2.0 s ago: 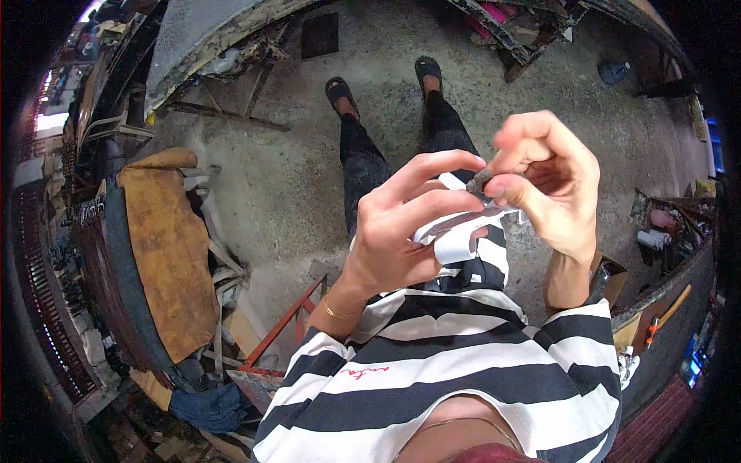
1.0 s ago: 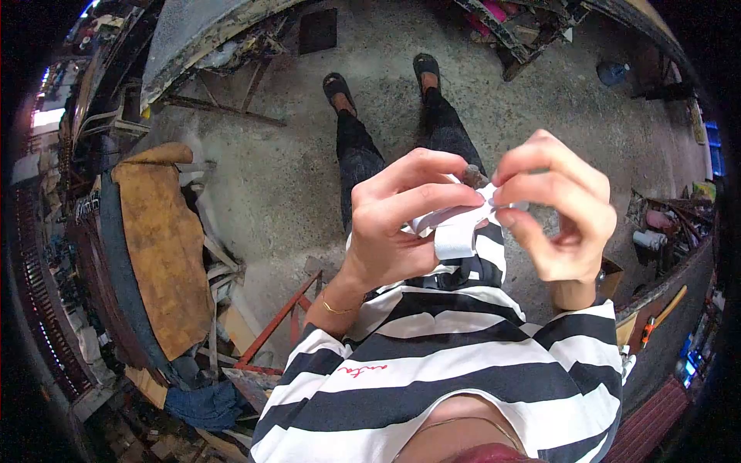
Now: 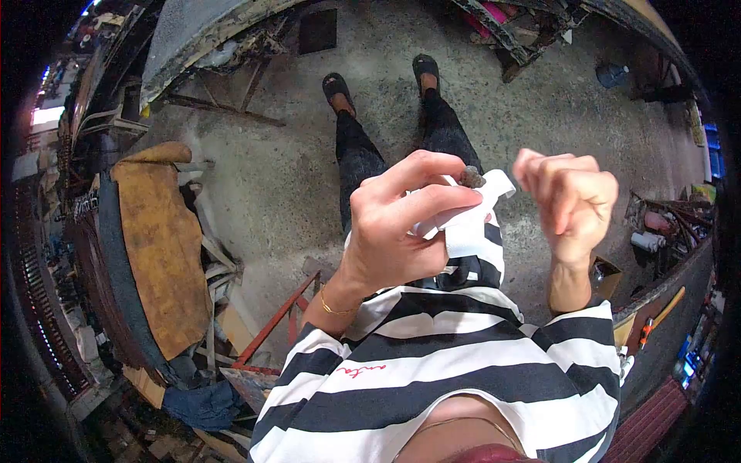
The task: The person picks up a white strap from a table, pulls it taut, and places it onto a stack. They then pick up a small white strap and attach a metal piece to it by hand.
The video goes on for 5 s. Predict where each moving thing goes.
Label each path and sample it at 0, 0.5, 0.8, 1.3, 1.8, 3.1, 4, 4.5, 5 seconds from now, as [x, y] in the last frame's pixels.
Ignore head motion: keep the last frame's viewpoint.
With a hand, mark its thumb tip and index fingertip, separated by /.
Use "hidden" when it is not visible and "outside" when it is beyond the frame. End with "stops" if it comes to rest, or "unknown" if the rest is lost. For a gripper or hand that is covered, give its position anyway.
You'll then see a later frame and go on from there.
left hand: [478, 221]/[473, 191] [459, 219]/[470, 190] [446, 221]/[470, 193] [461, 213]/[467, 188] [452, 210]/[465, 186] [433, 219]/[460, 188] [436, 212]/[461, 190] stops
right hand: [548, 210]/[557, 226] [498, 214]/[496, 200] [497, 216]/[497, 199] [491, 214]/[501, 194] [507, 200]/[511, 191] [485, 203]/[485, 192] [487, 204]/[489, 194] [489, 204]/[490, 194] [494, 207]/[496, 194]

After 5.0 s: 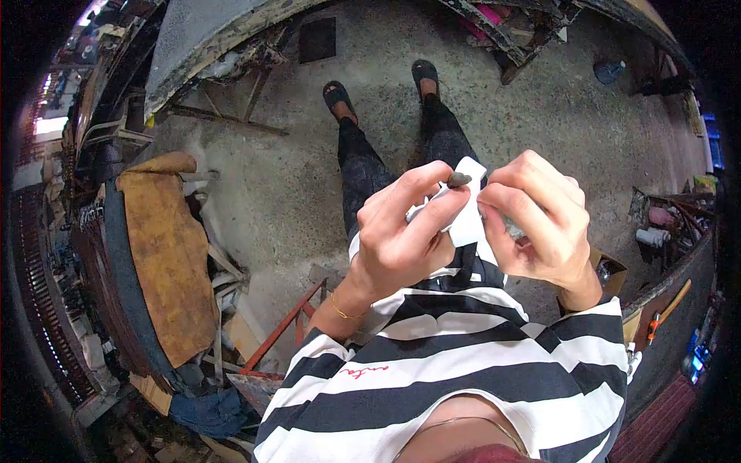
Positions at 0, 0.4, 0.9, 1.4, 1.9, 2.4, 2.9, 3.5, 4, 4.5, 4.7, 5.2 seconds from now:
small dark metal pieces: [460, 179] [465, 191] [465, 188] [464, 188] [467, 186] [466, 190] [469, 188] [467, 184] [466, 190] [464, 189] [464, 192] [464, 195]
left hand: [437, 209]/[459, 188] [442, 216]/[462, 198] [456, 217]/[472, 197] [451, 221]/[467, 198] [455, 219]/[468, 198] [459, 222]/[470, 205] [466, 224]/[471, 199] [454, 215]/[470, 197] [453, 218]/[468, 205] [449, 217]/[463, 202] [451, 218]/[463, 203] [445, 220]/[464, 207]
right hand: [491, 204]/[491, 190] [491, 225]/[488, 202] [515, 198]/[522, 182] [492, 226]/[491, 203] [494, 225]/[503, 208] [489, 224]/[492, 211] [493, 221]/[492, 203] [495, 219]/[502, 208] [485, 226]/[485, 209] [484, 222]/[495, 209] [481, 222]/[494, 210] [482, 221]/[490, 214]

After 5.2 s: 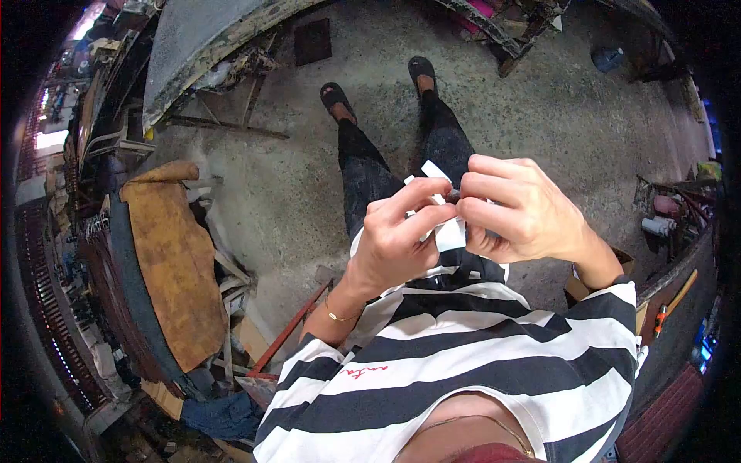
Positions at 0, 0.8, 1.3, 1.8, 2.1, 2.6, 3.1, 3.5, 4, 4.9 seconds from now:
bunch of white straps: [448, 227] [445, 222] [447, 223] [446, 226] [448, 228] [447, 220] [438, 229] [420, 204] [409, 186] [413, 191]
small dark metal pieces: [453, 196] [452, 187] [451, 189] [451, 195] [451, 197] [486, 172] [455, 227] [454, 212] hidden hidden
left hand: [435, 221]/[452, 208] [438, 215]/[454, 199] [435, 214]/[451, 200] [434, 219]/[450, 206] [437, 221]/[454, 208] [452, 219]/[460, 200] [427, 223]/[442, 213] [422, 218]/[438, 205] [427, 221]/[443, 209] [432, 236]/[447, 227]
right hand: [471, 222]/[478, 214] [474, 219]/[475, 203] [476, 216]/[474, 202] [468, 222]/[474, 209] [476, 222]/[473, 208] [489, 185]/[483, 172] [463, 239]/[459, 220] [458, 212]/[457, 211] [470, 220]/[464, 220] [472, 239]/[471, 233]

